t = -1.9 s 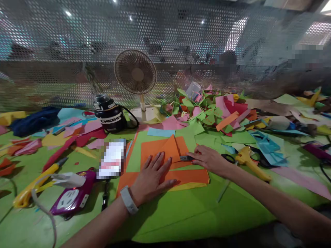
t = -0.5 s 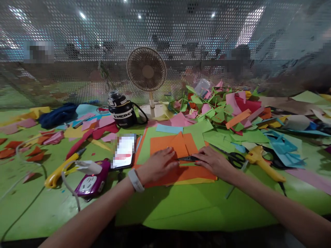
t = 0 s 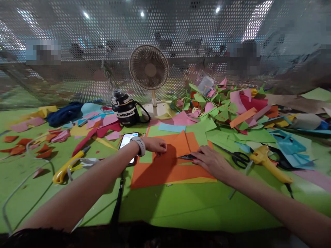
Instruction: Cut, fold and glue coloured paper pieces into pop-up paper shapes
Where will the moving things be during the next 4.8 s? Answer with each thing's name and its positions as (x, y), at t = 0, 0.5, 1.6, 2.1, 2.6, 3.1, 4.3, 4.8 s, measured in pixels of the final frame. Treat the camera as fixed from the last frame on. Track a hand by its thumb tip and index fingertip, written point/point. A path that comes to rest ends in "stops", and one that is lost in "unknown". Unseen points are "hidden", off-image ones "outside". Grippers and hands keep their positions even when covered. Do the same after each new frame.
black craft knife: (189, 157) (187, 159) (176, 160) (165, 164) (206, 141) hidden (207, 133) (207, 133)
folded orange paper piece: (180, 145) (180, 144) (178, 143) (177, 144) (177, 145) (178, 144) (182, 153) (179, 155)
orange paper offcut strip: hidden hidden hidden hidden (184, 144) (184, 136) (162, 128) (162, 128)
left hand: (169, 154)/(164, 153) (168, 153)/(165, 153) (169, 153)/(169, 153) (166, 153)/(164, 154) (167, 155)/(166, 145) (168, 156)/(166, 148) (175, 151)/(179, 150) (173, 158)/(177, 158)
right hand: (194, 160)/(190, 155) (193, 163)/(189, 157) (182, 164)/(182, 160) (172, 168)/(173, 164) (207, 144)/(207, 142) (188, 131)/(189, 125) (195, 151)/(188, 151) (186, 159)/(186, 160)

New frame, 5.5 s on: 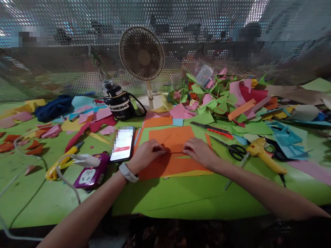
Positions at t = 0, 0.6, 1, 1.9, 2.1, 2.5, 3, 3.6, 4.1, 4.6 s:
left hand: (166, 150)/(163, 153) (176, 173)/(174, 151) (187, 181)/(181, 149) (188, 180)/(181, 150) (187, 180)/(180, 150) (187, 179)/(179, 152) (180, 176)/(178, 152) (181, 176)/(178, 152) (185, 178)/(177, 151) (165, 178)/(158, 151)
right hand: (183, 152)/(184, 153) (183, 151)/(185, 152) (183, 150)/(186, 152) (183, 150)/(186, 152) (184, 151)/(186, 152) (187, 152)/(187, 142) (172, 176)/(178, 152) (173, 175)/(178, 151) (180, 172)/(188, 150) (196, 166)/(203, 149)

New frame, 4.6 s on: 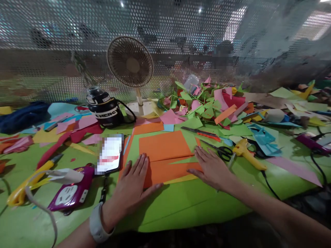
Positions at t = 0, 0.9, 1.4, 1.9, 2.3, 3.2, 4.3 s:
left hand: (159, 186)/(150, 158) (173, 162)/(159, 165) (181, 160)/(164, 166) (155, 161)/(137, 176) (143, 159)/(127, 173) (158, 157)/(159, 159) (163, 163)/(168, 154)
right hand: (189, 170)/(194, 152) (169, 164)/(179, 159) (187, 160)/(197, 155) (188, 160)/(196, 155) (186, 155)/(193, 152) (175, 157)/(176, 152) (174, 153)/(176, 155)

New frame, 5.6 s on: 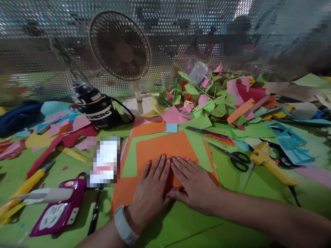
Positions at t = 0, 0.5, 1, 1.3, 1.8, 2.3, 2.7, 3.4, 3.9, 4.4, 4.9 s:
folded orange paper piece: (170, 156) (169, 157) (170, 157) (170, 157) (169, 160) (159, 162) (163, 161) (168, 160) (168, 160) (166, 161) (158, 164)
left hand: (173, 189)/(171, 161) (178, 189)/(170, 161) (174, 188)/(170, 162) (175, 187)/(170, 163) (167, 196)/(153, 164) (167, 196)/(151, 166) (165, 195)/(151, 165) (163, 195)/(151, 166) (167, 165)/(159, 173) (167, 170)/(152, 181) (143, 178)/(124, 187)
right hand: (167, 196)/(170, 164) (171, 196)/(170, 165) (168, 198)/(171, 166) (168, 199)/(171, 166) (188, 194)/(191, 162) (159, 167)/(177, 170) (170, 171)/(186, 170) (179, 167)/(192, 165) (172, 169)/(183, 167) (168, 172)/(183, 167) (172, 171)/(187, 167)

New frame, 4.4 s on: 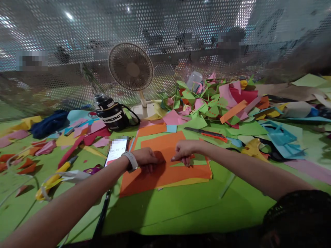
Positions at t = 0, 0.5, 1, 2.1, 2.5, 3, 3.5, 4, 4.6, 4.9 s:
folded orange paper piece: (165, 155) (159, 157) (164, 158) (163, 165) (163, 166) (163, 153) (166, 152) (171, 153) stops
left hand: (167, 163)/(153, 171) (146, 168)/(131, 175) (161, 156)/(150, 170) (166, 150)/(164, 155) (167, 154)/(165, 158) (166, 150)/(167, 154) (163, 150)/(168, 153) (173, 157)/(172, 156) (170, 155)/(171, 152) (168, 154)/(168, 153)
right hand: (167, 164)/(181, 160) (171, 163)/(184, 161) (177, 158)/(182, 158) (171, 167)/(161, 168) (168, 172)/(160, 171) (166, 164)/(162, 164) (169, 156)/(172, 157) (173, 158)/(177, 160) (173, 155)/(176, 158) (172, 154)/(175, 156)

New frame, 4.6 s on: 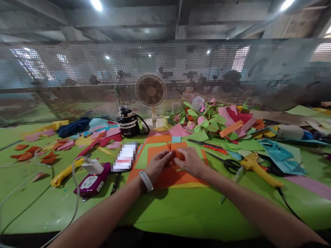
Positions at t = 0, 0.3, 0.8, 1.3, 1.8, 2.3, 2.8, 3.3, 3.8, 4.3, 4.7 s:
folded orange paper piece: (174, 155) (174, 154) (173, 153) (172, 152) (174, 152) (169, 149) (172, 150) stops
left hand: (174, 153)/(175, 155) (173, 152)/(172, 154) (175, 153)/(177, 158) (176, 154)/(176, 158) (175, 153)/(175, 155) (165, 145)/(165, 146) (167, 147)/(166, 151) (167, 147)/(165, 150) stops
right hand: (176, 158)/(179, 160) (175, 157)/(178, 159) (175, 160)/(177, 164) (174, 160)/(176, 164) (173, 158)/(177, 162) (176, 147)/(179, 140) (174, 150)/(173, 151) (175, 148)/(175, 152) (175, 148)/(176, 152) (179, 144)/(177, 153) (185, 138)/(179, 152)

